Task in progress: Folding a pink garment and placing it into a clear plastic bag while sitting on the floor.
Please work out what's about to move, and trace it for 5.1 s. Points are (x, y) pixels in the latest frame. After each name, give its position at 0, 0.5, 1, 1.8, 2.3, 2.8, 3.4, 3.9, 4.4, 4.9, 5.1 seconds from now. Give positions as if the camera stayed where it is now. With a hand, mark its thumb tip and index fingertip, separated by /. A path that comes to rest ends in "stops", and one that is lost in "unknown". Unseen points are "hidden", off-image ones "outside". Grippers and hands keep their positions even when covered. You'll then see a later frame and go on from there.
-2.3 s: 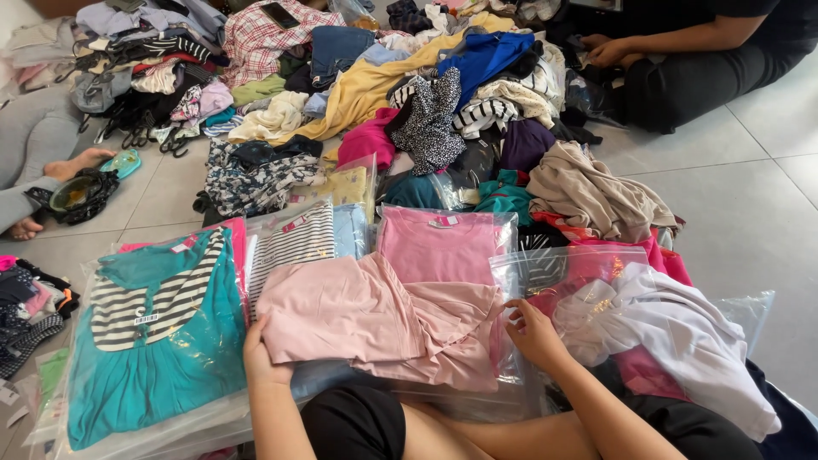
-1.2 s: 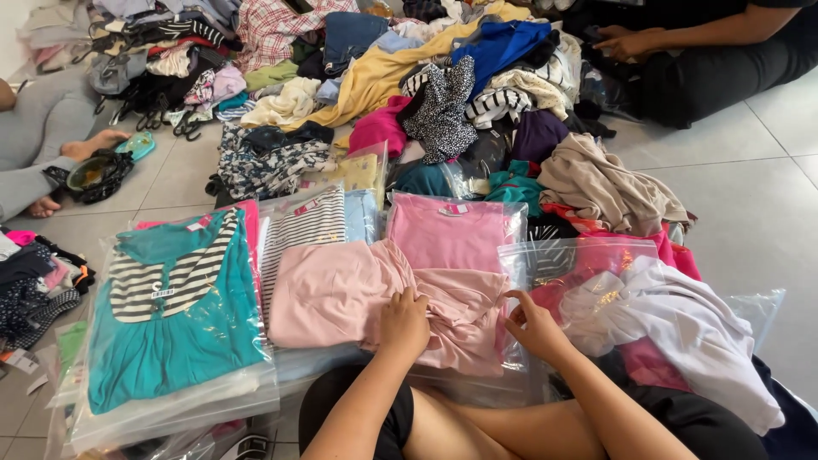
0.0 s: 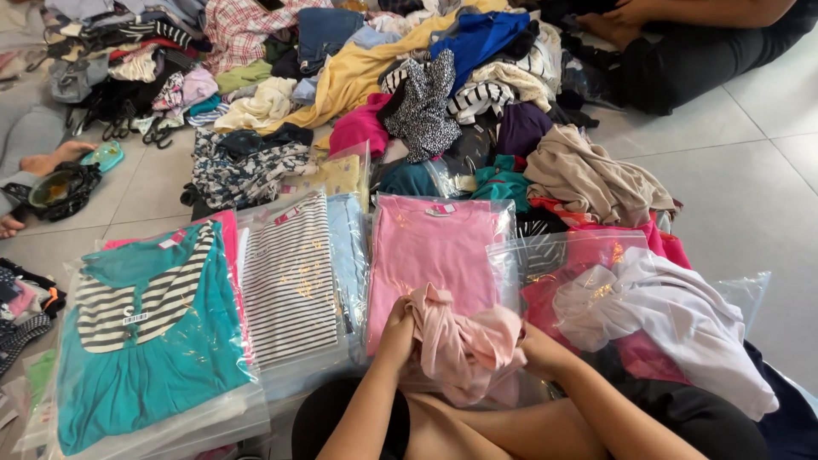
pale pink garment: (465, 342) (576, 256) (566, 256) (554, 251) (563, 253) (549, 265) (517, 366) (470, 328) (483, 345) (505, 359) (507, 358)
left hand: (410, 308)/(424, 305) (431, 315)/(433, 294) (428, 311)/(433, 297) (434, 315)/(436, 299) unknown
right hand: (512, 324)/(529, 266) (587, 288)/(626, 241) (643, 265)/(653, 253) (547, 293)/(577, 245) (554, 295)/(579, 253) (567, 280)/(588, 253) (570, 297)/(561, 260) (510, 320)/(504, 294) (498, 341)/(492, 320) (543, 303)/(541, 292) (546, 297)/(543, 292)

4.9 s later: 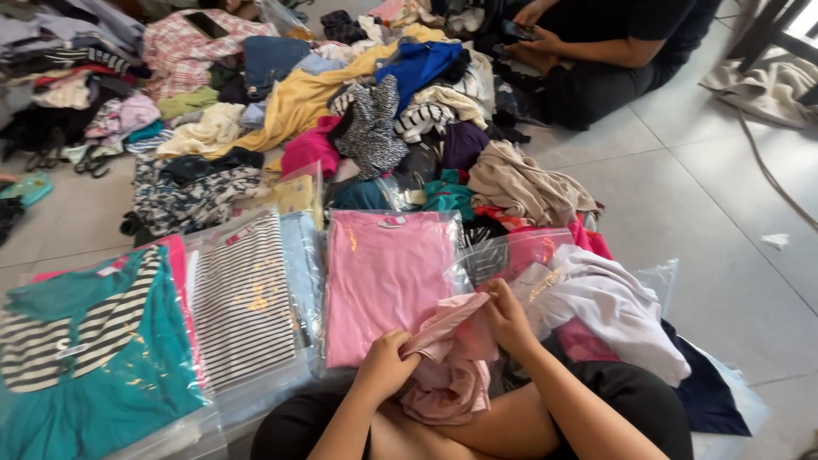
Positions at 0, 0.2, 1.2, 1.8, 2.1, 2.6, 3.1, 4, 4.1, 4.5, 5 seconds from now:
left hand: (413, 356)/(403, 358) (414, 356)/(407, 354) (391, 335)/(392, 331) (397, 349)/(391, 344) (392, 340)/(394, 333) (420, 353)/(418, 342) (418, 358)/(422, 345) (422, 352)/(415, 355) (423, 351)/(415, 355) (413, 356)/(411, 346) (398, 340)/(391, 335)
right hand: (482, 302)/(479, 291) (484, 296)/(481, 291) (498, 288)/(494, 282) (474, 331)/(475, 319) (474, 341)/(477, 329) (456, 337)/(445, 309) (455, 343)/(446, 335) (485, 306)/(479, 299) (486, 305)/(479, 298) (495, 297)/(488, 292) (511, 281)/(506, 278)

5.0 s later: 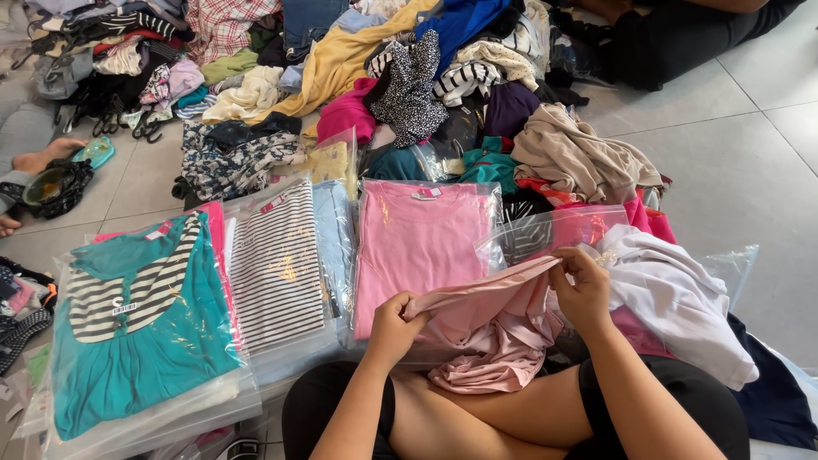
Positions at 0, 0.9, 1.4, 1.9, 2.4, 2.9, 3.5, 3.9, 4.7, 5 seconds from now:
pale pink garment: (493, 327) (481, 345) (491, 344) (489, 342) (489, 342) (488, 343) (490, 344) (492, 343) (491, 339) (483, 335)
left hand: (431, 316)/(425, 311) (450, 334)/(446, 316) (459, 334)/(457, 313) (467, 336)/(453, 326) (458, 333)/(458, 322) (454, 329)/(458, 316) (460, 333)/(463, 324) (458, 337)/(455, 333) (428, 311)/(432, 312) (414, 303)/(420, 312)
right hand: (555, 263)/(549, 259) (488, 326)/(474, 294) (486, 328)/(480, 325) (487, 323)/(481, 316) (488, 324)/(482, 318) (482, 328)/(474, 308) (483, 334)/(475, 327) (487, 322)/(483, 312) (495, 307)/(495, 306) (497, 309)/(497, 307)

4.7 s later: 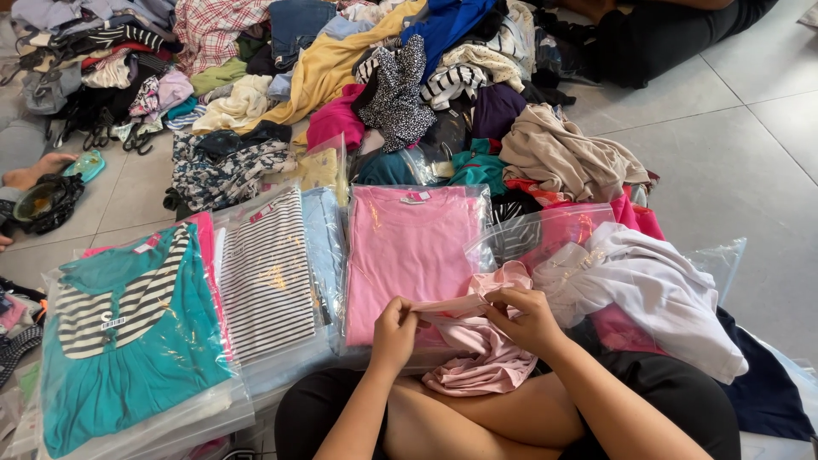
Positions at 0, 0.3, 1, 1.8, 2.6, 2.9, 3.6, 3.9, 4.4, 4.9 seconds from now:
pale pink garment: (481, 337) (472, 333) (482, 334) (490, 330) (459, 318) (463, 311) (465, 314) (469, 319) (484, 315) (480, 335)
left hand: (418, 311)/(422, 313) (403, 304)/(409, 312) (433, 324)/(435, 323) (435, 334)/(433, 334) (383, 289)/(394, 288) (385, 287)/(396, 290) (391, 290)/(402, 293) (409, 302)/(415, 299) (456, 327)/(449, 332) (439, 322)/(441, 315)
right hand: (483, 305)/(483, 304) (485, 307)/(485, 305) (526, 281)/(518, 276) (552, 264)/(545, 261) (515, 269)/(512, 261) (519, 263)/(515, 255) (525, 259)/(522, 252) (509, 271)/(510, 249) (460, 338)/(452, 323) (484, 303)/(476, 289)

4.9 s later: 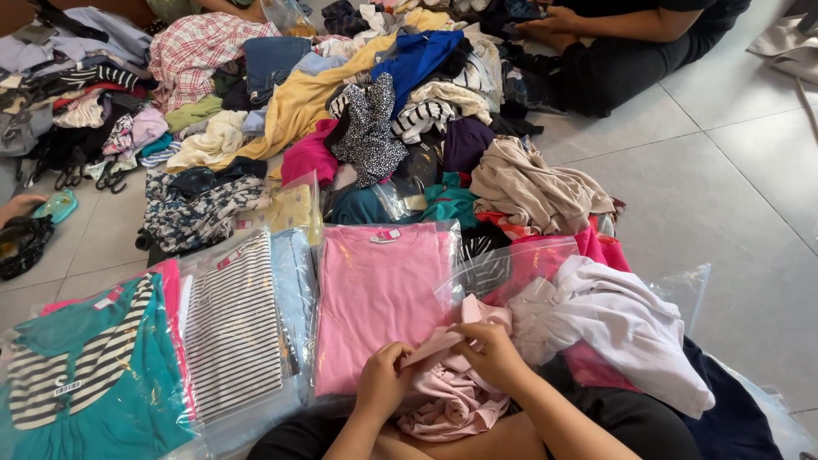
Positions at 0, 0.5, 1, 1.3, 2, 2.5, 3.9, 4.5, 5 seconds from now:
left hand: (413, 366)/(414, 358) (423, 369)/(420, 374) (399, 380)/(396, 379) (423, 385)/(413, 389) (417, 374)/(407, 382) (417, 374)/(408, 380) (415, 370)/(410, 367) stops
right hand: (457, 348)/(448, 333) (493, 321)/(489, 306) (517, 307)/(513, 295) (526, 298)/(516, 288) (528, 295)/(522, 286) (529, 295)/(521, 285) (475, 344)/(465, 307) (467, 352)/(456, 321) (467, 353)/(455, 322)

